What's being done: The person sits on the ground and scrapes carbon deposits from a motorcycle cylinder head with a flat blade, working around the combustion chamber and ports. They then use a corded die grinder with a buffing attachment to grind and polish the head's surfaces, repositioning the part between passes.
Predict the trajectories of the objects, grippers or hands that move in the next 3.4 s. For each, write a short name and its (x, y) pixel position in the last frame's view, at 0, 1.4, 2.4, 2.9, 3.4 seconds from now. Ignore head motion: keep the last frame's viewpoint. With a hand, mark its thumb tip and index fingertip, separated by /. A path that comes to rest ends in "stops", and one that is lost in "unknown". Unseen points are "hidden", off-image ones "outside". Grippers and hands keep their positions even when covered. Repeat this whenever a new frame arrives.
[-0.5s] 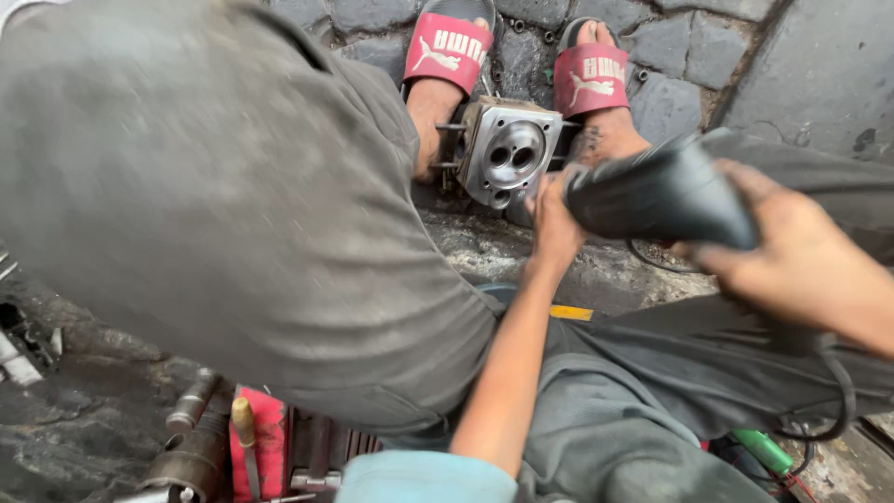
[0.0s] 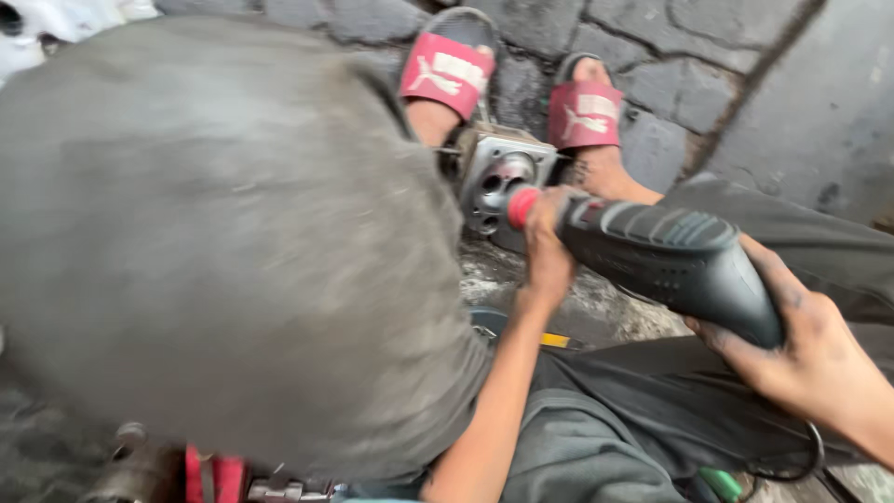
gray corded drill with red wire cup brush: (643, 251) (627, 259) (616, 247) (624, 240) (614, 226)
left hand: (582, 223)/(585, 196) (562, 204)/(583, 188) (602, 160)/(609, 170) (608, 150)/(614, 161) (584, 131)/(584, 144)
right hand: (707, 335)/(730, 244) (669, 332)/(659, 318) (624, 346)/(682, 282) (627, 329)/(685, 263) (618, 315)/(674, 242)

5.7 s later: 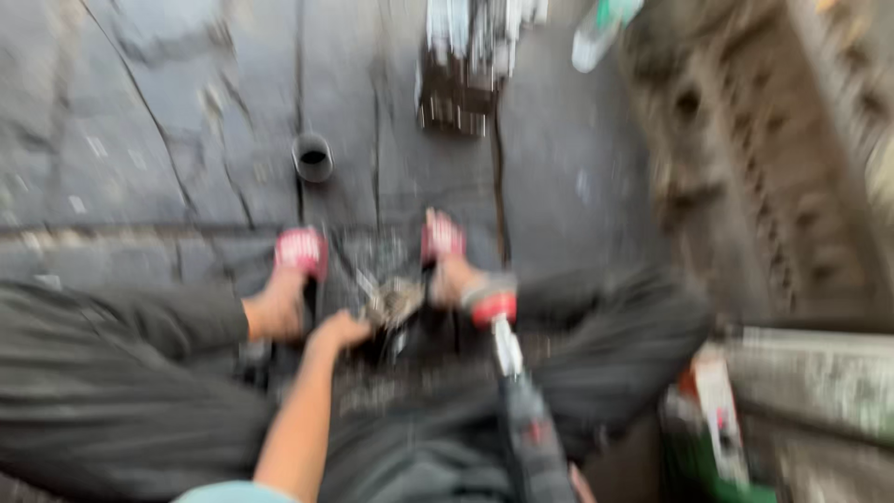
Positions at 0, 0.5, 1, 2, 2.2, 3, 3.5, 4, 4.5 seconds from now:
gray corded drill with red wire cup brush: hidden (530, 451) (524, 454) (496, 426) (473, 419) (447, 410) (451, 410) (464, 414) (437, 404)
finned metal motorcycle cylinder head: (393, 302) (389, 311) stops
left hand: (376, 327)/(358, 324) (360, 309)/(359, 321) (375, 319)/(380, 335) (460, 371)/(459, 369) (458, 378)/(456, 389) (431, 375)/(432, 385) (432, 379)/(432, 381) (449, 383)/(446, 375) (422, 371)/(421, 371)

